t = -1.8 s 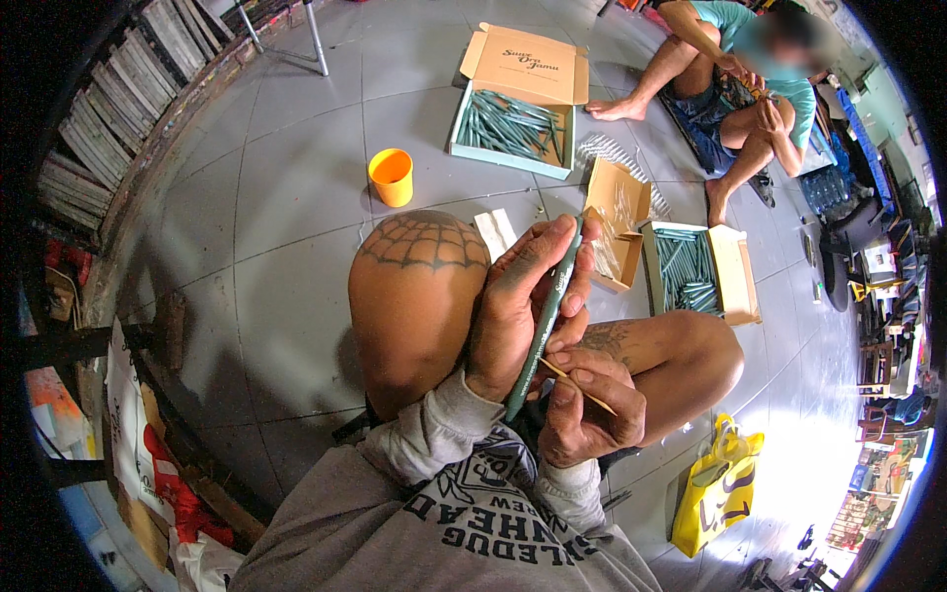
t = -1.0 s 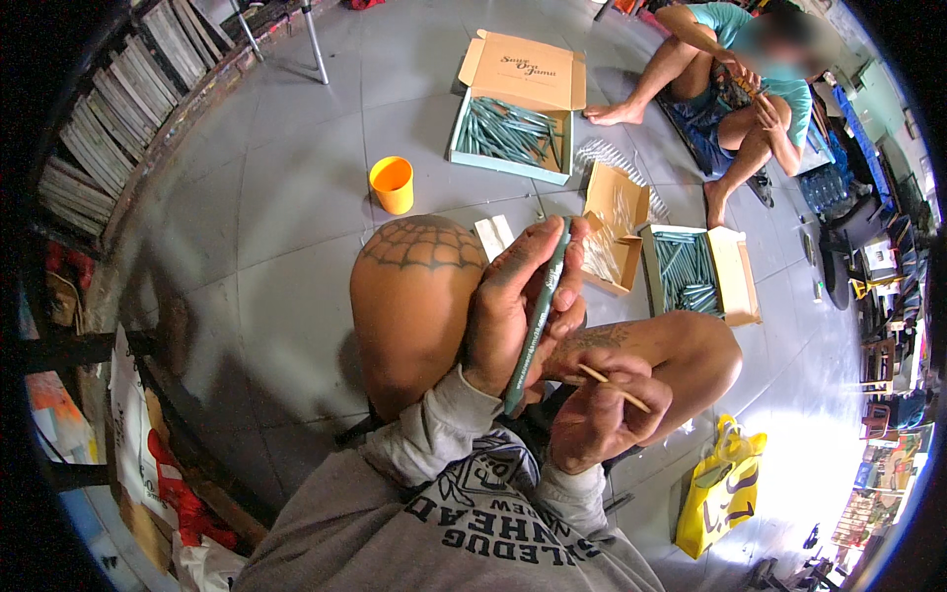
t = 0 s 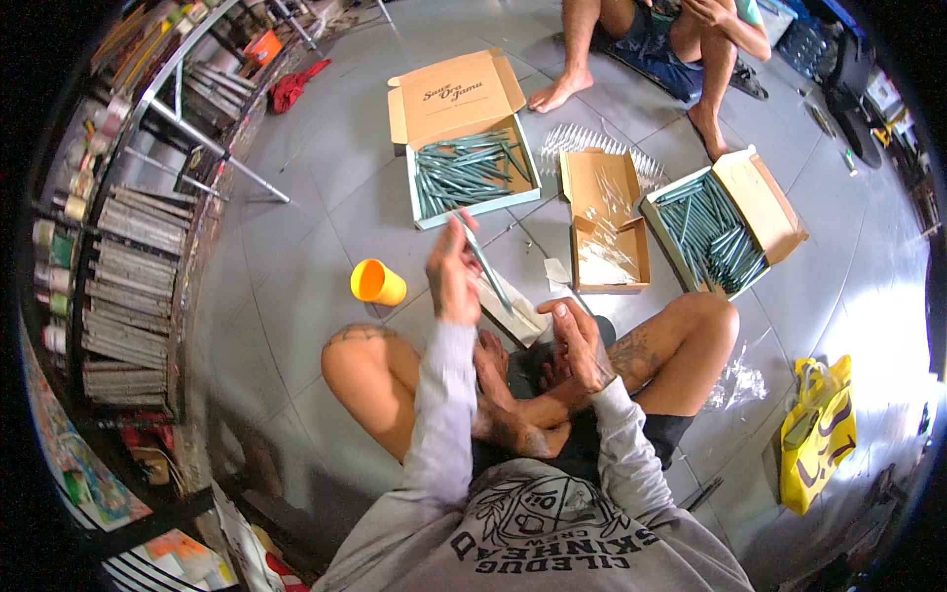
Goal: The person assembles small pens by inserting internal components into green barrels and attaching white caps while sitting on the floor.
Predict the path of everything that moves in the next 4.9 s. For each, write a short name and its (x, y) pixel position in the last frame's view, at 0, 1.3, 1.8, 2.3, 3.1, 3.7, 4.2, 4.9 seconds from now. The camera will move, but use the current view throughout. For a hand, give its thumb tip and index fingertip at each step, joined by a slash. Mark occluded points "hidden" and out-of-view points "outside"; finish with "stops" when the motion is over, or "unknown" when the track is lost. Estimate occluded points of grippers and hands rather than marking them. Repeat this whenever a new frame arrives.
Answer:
green pen: hidden hidden hidden (514, 280) (504, 264) (531, 263) (488, 253) (499, 262)
white rectangular holder block: (511, 312) (512, 305) (513, 303) (511, 302) (513, 293) stops
left hand: (449, 220)/(465, 214) (512, 316)/(477, 290) (516, 296)/(499, 272) (515, 292)/(506, 292) (515, 285)/(510, 292) (542, 292)/(546, 300) (506, 268)/(517, 270) (517, 284)/(521, 290)
right hand: (559, 309)/(545, 310) (696, 256)/(698, 250) (676, 200)/(684, 192) (503, 259)/(504, 245) (494, 241)/(495, 231) (532, 247)/(531, 229) (529, 260)/(530, 263) (520, 260)/(523, 261)

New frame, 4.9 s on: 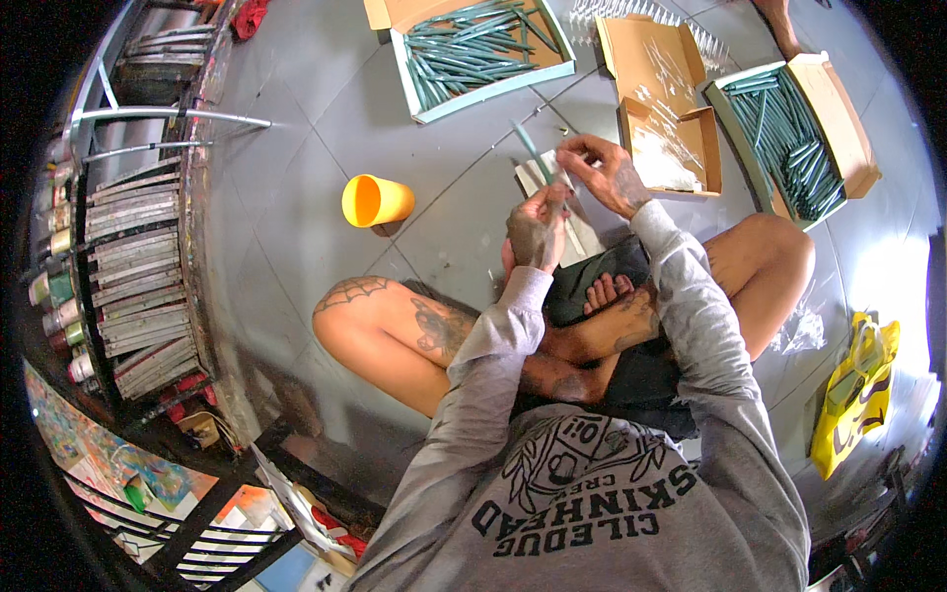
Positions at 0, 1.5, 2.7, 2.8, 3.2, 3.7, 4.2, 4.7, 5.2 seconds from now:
green pen: (536, 157) (552, 185) (543, 178) stops
clear plastic sticker strip: hidden hidden hidden hidden (680, 152) (645, 192) (597, 213) (590, 228) (567, 228)
left hand: (560, 185)/(564, 190) (568, 218)/(553, 217) (562, 220)/(550, 221) (564, 215)/(551, 217) (604, 210)/(596, 201) (623, 208)/(618, 204) (591, 220)/(588, 217) (586, 224)/(584, 223) (567, 221)/(560, 216)
right hand: (563, 155)/(566, 154) (533, 163)/(521, 139) (598, 124)/(593, 109) (649, 125)/(657, 123) (680, 141)/(686, 144) (665, 157)/(659, 157) (610, 194)/(604, 195) (596, 211)/(596, 210) (604, 177)/(609, 174)

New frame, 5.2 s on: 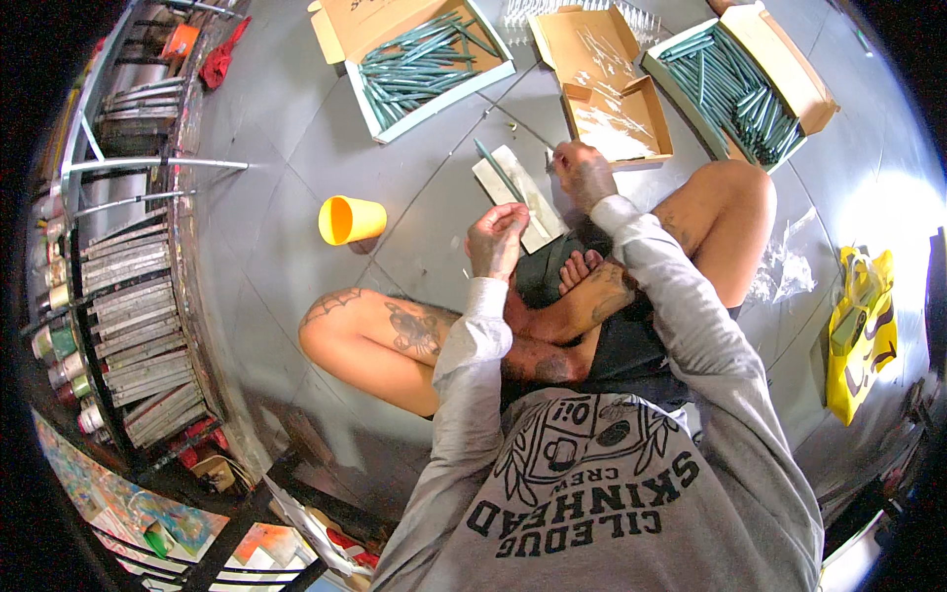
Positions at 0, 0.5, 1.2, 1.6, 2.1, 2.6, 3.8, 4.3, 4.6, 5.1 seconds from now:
clear plastic sticker strip: (528, 218) (541, 216) (543, 214) (547, 207) (542, 201) (539, 198) (544, 172) (518, 189) (541, 239) (526, 330)
left hand: (526, 211)/(521, 208) (546, 220)/(527, 226) (546, 221)/(534, 227) (546, 222)/(532, 226) (548, 215)/(538, 227) (555, 212)/(542, 225) (544, 222)/(537, 227) (515, 191)/(504, 187) (528, 205)/(525, 199) (527, 292)/(527, 283)
right hand: (557, 164)/(561, 160) (552, 209)/(549, 203) (553, 211)/(552, 207) (547, 190)/(550, 186) (540, 193)/(543, 186) (538, 182)/(538, 178) (554, 174)/(557, 164) (526, 182)/(532, 179) (543, 222)/(544, 221) (559, 289)/(550, 278)

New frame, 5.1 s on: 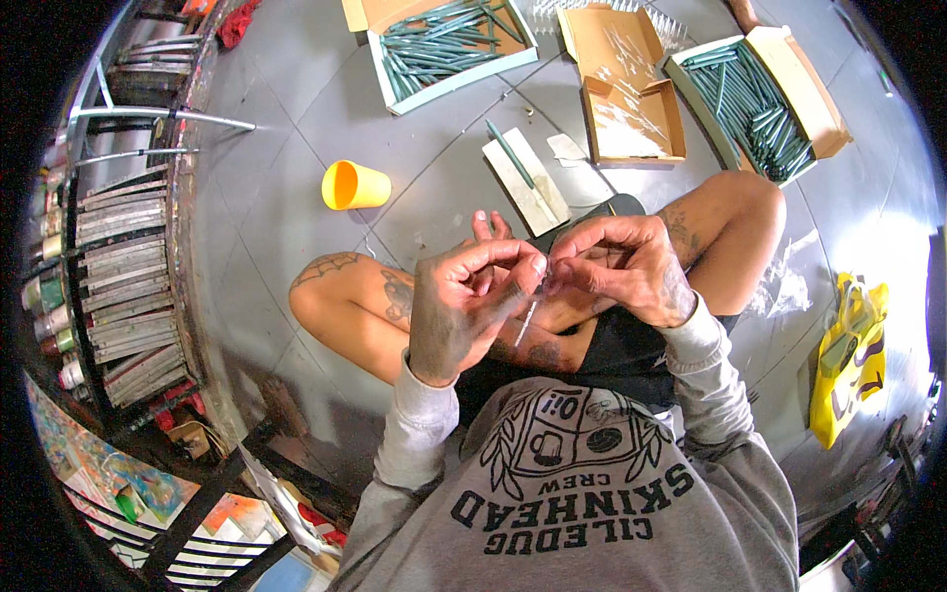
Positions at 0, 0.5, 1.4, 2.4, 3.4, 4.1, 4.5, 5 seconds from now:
clear plastic sticker strip: (531, 308) (538, 329) (533, 345) (527, 360) hidden (510, 359) (508, 343) (510, 335)
left hand: (538, 268)/(536, 260) (537, 289)/(530, 277) (517, 319)/(524, 301) (513, 327)/(518, 314) (498, 341)/(503, 329) (484, 315)/(477, 304) (496, 332)/(485, 321) (497, 332)/(483, 318)
right hand: (569, 269)/(560, 258) (566, 296)/(563, 277) (552, 306)/(561, 304) (550, 322)/(555, 318) (543, 330)/(548, 330) (543, 324)/(532, 306) (619, 202)/(618, 201) (530, 335)/(532, 320)

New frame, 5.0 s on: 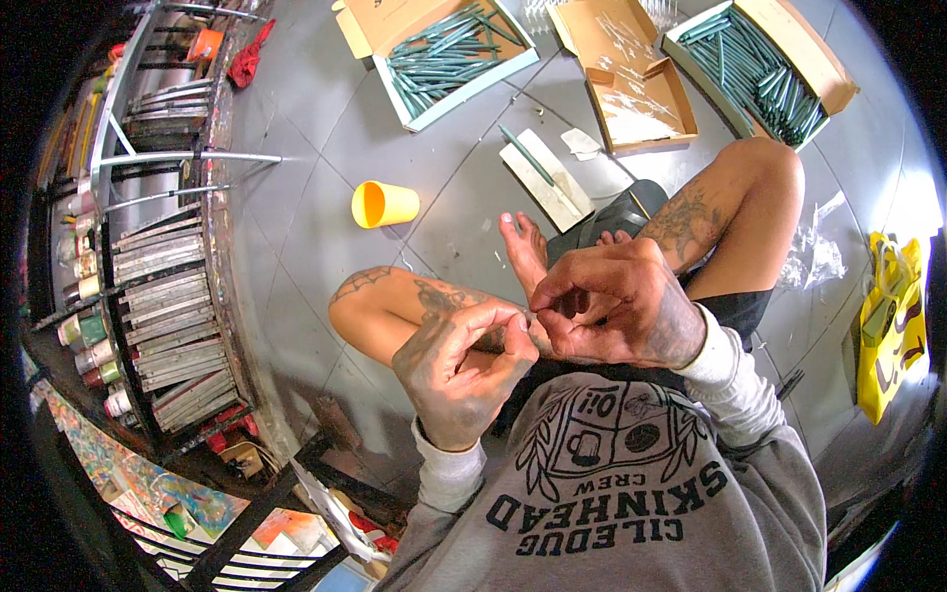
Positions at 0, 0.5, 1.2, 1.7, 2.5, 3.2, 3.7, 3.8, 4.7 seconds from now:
thin wooden stick: (639, 204) (639, 204) (639, 204) (639, 204) (637, 203) (545, 290) (526, 361) stops
clear plastic sticker strip: (533, 326) (539, 355) (517, 344) (533, 378) (537, 370) (528, 370) (511, 373) stops
left hand: (521, 325)/(506, 312) (523, 329)/(517, 310) (494, 322)/(484, 311) (510, 325)/(505, 310) (520, 327)/(515, 315) (487, 332)/(482, 319) (473, 346)/(472, 335) stops
right hand: (551, 324)/(551, 309) (553, 325)/(552, 319) (533, 341)/(536, 328) (532, 339)/(540, 334) (647, 188)/(646, 173) (567, 308)/(559, 288) (542, 363)/(524, 352) (542, 364)/(527, 354) (537, 365)/(523, 345)

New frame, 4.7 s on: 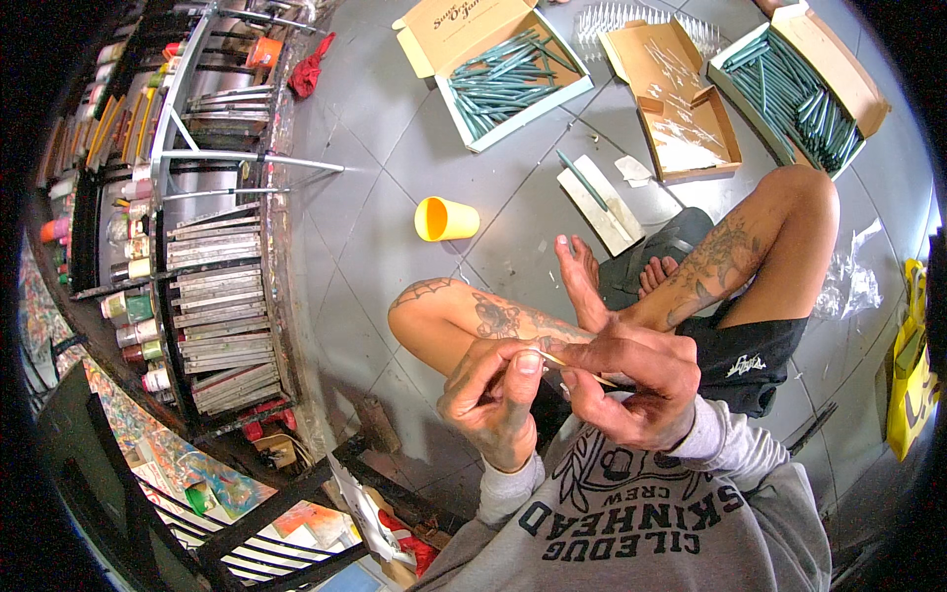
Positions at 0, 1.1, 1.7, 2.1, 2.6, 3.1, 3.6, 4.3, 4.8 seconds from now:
clear plastic sticker strip: (555, 383) (554, 385) (564, 387) (566, 384) (567, 399) (565, 405) stops

